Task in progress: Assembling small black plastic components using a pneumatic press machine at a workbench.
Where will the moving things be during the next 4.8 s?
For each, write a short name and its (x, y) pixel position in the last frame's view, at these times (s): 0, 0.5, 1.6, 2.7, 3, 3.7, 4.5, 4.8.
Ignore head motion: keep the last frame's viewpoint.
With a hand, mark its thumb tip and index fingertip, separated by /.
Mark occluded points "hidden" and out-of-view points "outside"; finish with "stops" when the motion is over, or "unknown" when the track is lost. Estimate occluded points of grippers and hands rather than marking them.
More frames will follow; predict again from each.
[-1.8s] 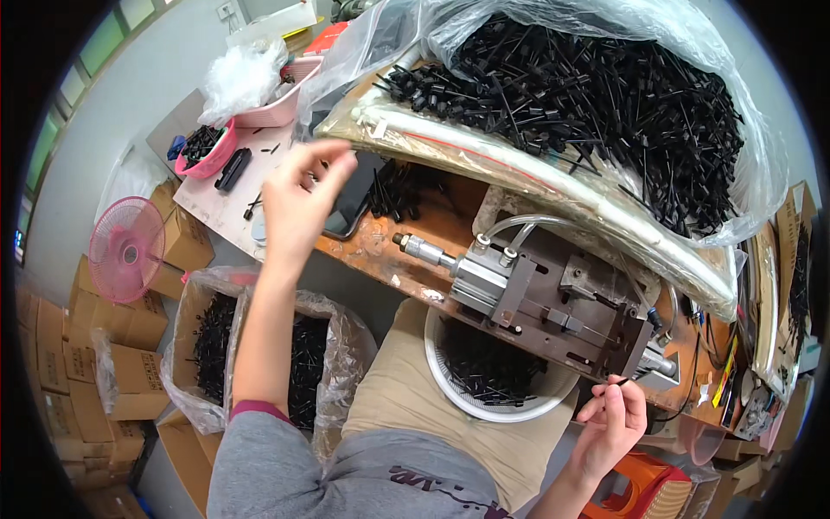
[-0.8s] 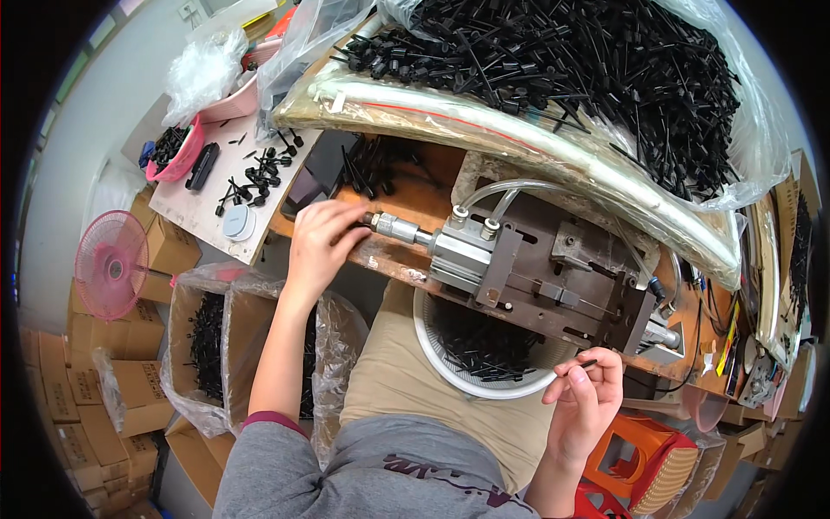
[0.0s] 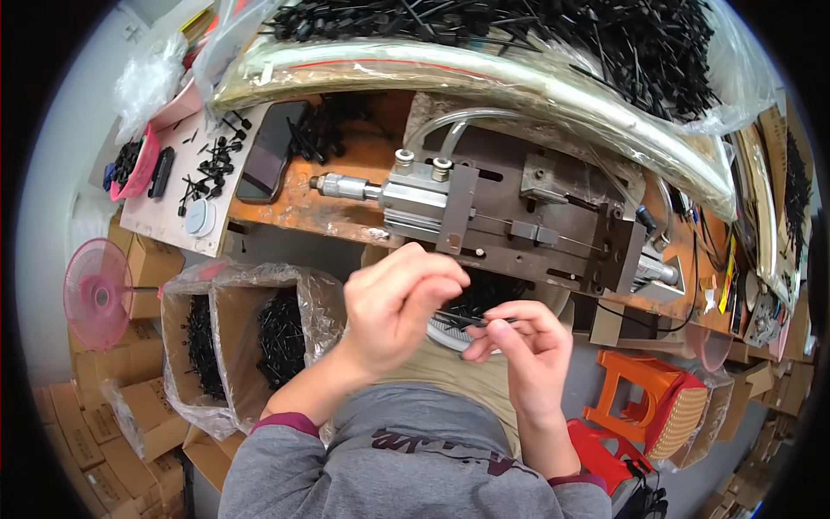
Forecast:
black plastic applicator stem: (464, 318) (496, 318) (522, 324) (521, 336) (521, 335) (520, 301) (538, 224) (529, 220)
left hand: (454, 276)/(454, 276) (467, 321)/(506, 286) (481, 388)/(501, 363) (476, 386)/(494, 368) (475, 386)/(491, 366) (503, 356)/(514, 328) (518, 294)/(523, 274) (514, 290)/(520, 272)
right hand: (494, 325)/(490, 307) (538, 292)/(520, 284) (564, 287)/(532, 298) (546, 312)/(524, 306) (549, 308)/(523, 315) (530, 317)/(527, 294) (533, 334)/(528, 322) (608, 328)/(609, 315)

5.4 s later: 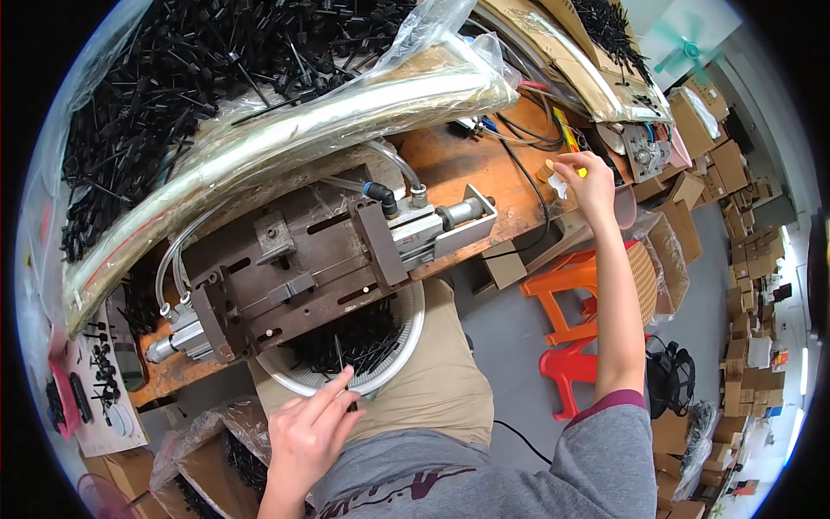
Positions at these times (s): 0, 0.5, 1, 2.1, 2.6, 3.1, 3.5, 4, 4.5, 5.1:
black plastic applicator stem: hidden hidden hidden hidden (235, 111) (265, 114) (242, 276) (309, 356) (319, 369) (321, 375)
left hand: (357, 415)/(347, 401) (349, 421)/(340, 409) (348, 424)/(342, 412) (363, 418)/(361, 406) (369, 395)/(353, 363) (375, 405)/(344, 359) (360, 401)/(323, 369) (356, 417)/(338, 393) (359, 430)/(344, 409) (360, 434)/(344, 415)
right hand: (557, 167)/(563, 160) (551, 169)/(559, 166) (556, 166)/(561, 164) outside (331, 199)/(328, 187) (287, 107)/(296, 99) (290, 274)/(295, 267) (340, 319)/(317, 319) (335, 333)/(321, 339) (339, 348)/(329, 350)

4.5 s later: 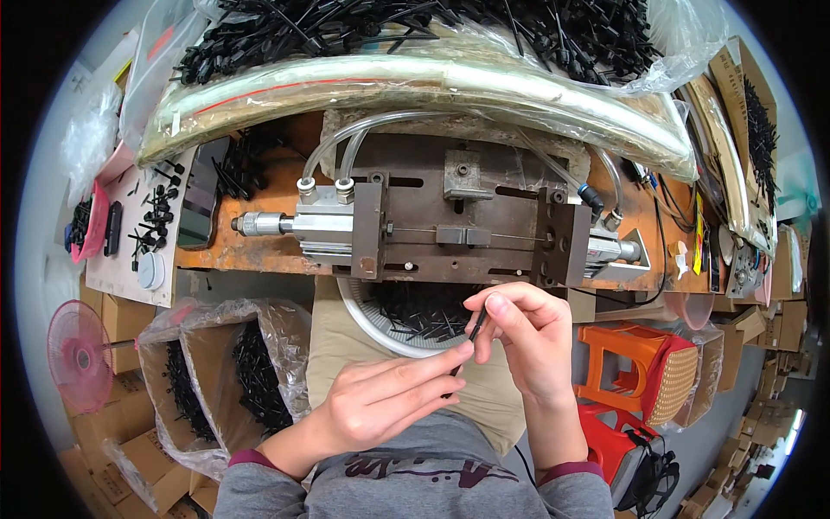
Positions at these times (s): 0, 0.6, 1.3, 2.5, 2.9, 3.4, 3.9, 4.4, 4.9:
black plastic applicator stem: (473, 333) (472, 340) (460, 309) (463, 225) (464, 227) hidden hidden hidden hidden
small bunch of black plastic stems: hidden hidden hidden hidden hidden (561, 48) (494, 21) (562, 4) (621, 40)
left hand: (448, 402)/(454, 378) (446, 407)/(449, 383) (446, 371)/(450, 346) (460, 301)/(462, 282) (462, 305)/(463, 287) (448, 394)/(456, 356) (450, 390)/(460, 354) (444, 384)/(456, 342) (441, 353)/(452, 321)
right hand: (492, 303)/(470, 301) (490, 319)/(474, 315) (477, 325)/(464, 318) (552, 314)/(545, 299) (633, 70)/(618, 42) (581, 61)/(548, 26) (488, 42)/(494, 11) (536, 21)/(539, 12) (619, 42)/(607, 24)

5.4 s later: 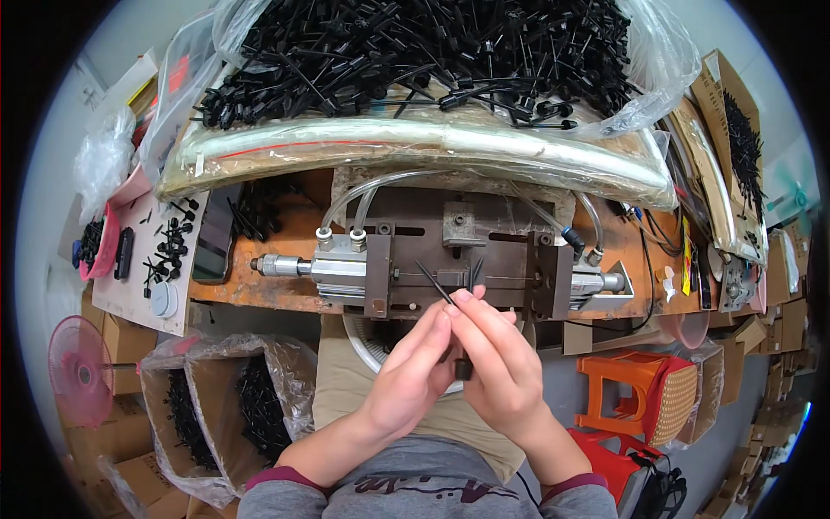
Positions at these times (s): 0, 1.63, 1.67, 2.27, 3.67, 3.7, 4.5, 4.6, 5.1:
small bunch of black plastic stems: (464, 318) (388, 335) (389, 335) (391, 340) (454, 351) (455, 352) (450, 379) (446, 369) (456, 278)
black plastic applicator stem: (444, 293) (463, 274) (463, 274) (459, 287) hidden hidden hidden hidden hidden
left hand: (441, 310)/(482, 291) (380, 331)/(402, 344) (379, 331)/(403, 342) (382, 330)/(406, 345) (438, 420)/(438, 393) (438, 421)/(440, 394) (440, 436)/(439, 408) (442, 431)/(436, 404) (454, 354)/(448, 334)
right hand: (471, 337)/(454, 311) (463, 339)/(462, 320) (462, 338)/(463, 319) (450, 368)/(454, 342) (476, 320)/(456, 315) (476, 320)/(452, 318) (469, 348)/(454, 345) (462, 345)/(450, 337) (557, 138)/(555, 125)

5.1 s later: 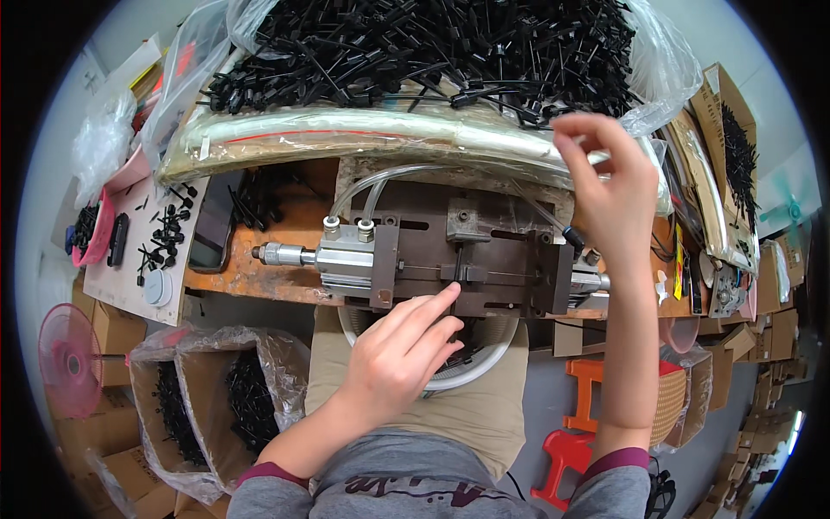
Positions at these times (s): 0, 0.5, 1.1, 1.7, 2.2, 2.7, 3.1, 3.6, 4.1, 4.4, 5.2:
small bunch of black plastic stems: (459, 272) (465, 263) (465, 261) (462, 301) hidden hidden hidden hidden hidden hidden hidden
bunch of black plastic stems: hidden (475, 101) (599, 50) (647, 68) (536, 257) (521, 321) (562, 341) (568, 353) (554, 363) (526, 358) (552, 365)
black plastic applicator stem: hidden hidden hidden hidden hidden (482, 332) (457, 275) (464, 268) (465, 270) (451, 326) hidden
black plastic applicator stem: hidden hidden hidden hidden hidden hidden hidden hidden (539, 363) (500, 365) (465, 269)
left hand: (454, 348)/(450, 327) (459, 334)/(461, 315) (459, 330)/(458, 317) (458, 376)/(456, 353) (459, 369)/(455, 331) (448, 390)/(461, 367) (443, 352)/(457, 325) (457, 334)/(461, 314) (466, 346)/(468, 318) (487, 399)/(496, 364) (461, 335)/(463, 313)
right hand: (563, 142)/(562, 129) (502, 98)/(476, 76) (570, 41)/(565, 42) (633, 53)/(628, 52) (531, 245)/(519, 230) (490, 323)/(481, 301) (536, 338)/(548, 312) (536, 358)/(563, 341) (523, 359)/(539, 350) (496, 364)/(505, 345) (528, 356)/(548, 343)

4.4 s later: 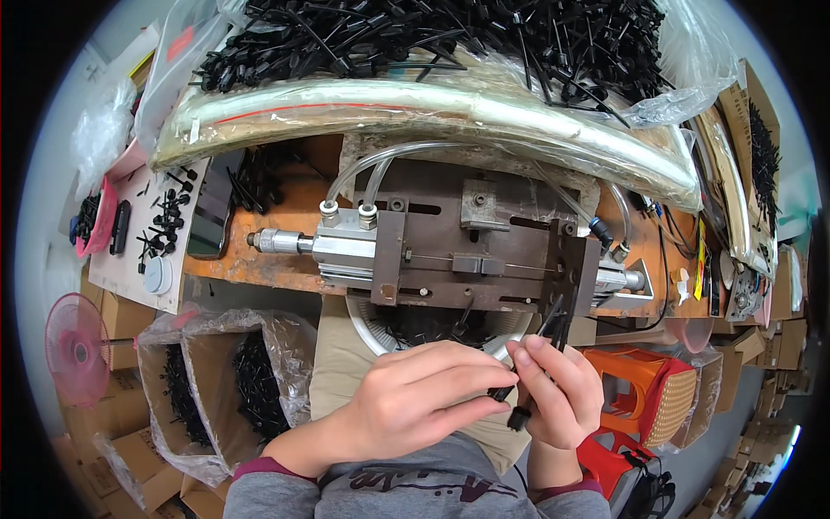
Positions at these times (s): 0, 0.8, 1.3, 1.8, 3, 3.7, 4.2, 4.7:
bunch of black plastic stems: (542, 363) (570, 372) (547, 365) (526, 347) (564, 345) (510, 326) (479, 268) (478, 261)
black plastic applicator stem: (514, 374) (480, 260) (478, 261) (472, 302) hidden hidden hidden hidden
black plastic applicator stem: hidden hidden (528, 374) (517, 349) (479, 259) (479, 260) hidden hidden
left hand: (497, 407)/(510, 371) (473, 331)/(476, 308) (470, 331)/(475, 307) (488, 405)/(496, 383) (466, 330)/(474, 311) (462, 329)/(472, 311) (448, 407)/(455, 387) (451, 397)/(456, 379)
right hand: (509, 367)/(521, 350) (544, 359)/(568, 349) (534, 365)/(540, 346) (509, 361)/(515, 332) (503, 384)/(547, 344) (484, 369)/(499, 350) (471, 336)/(479, 316) (472, 330)/(477, 312)

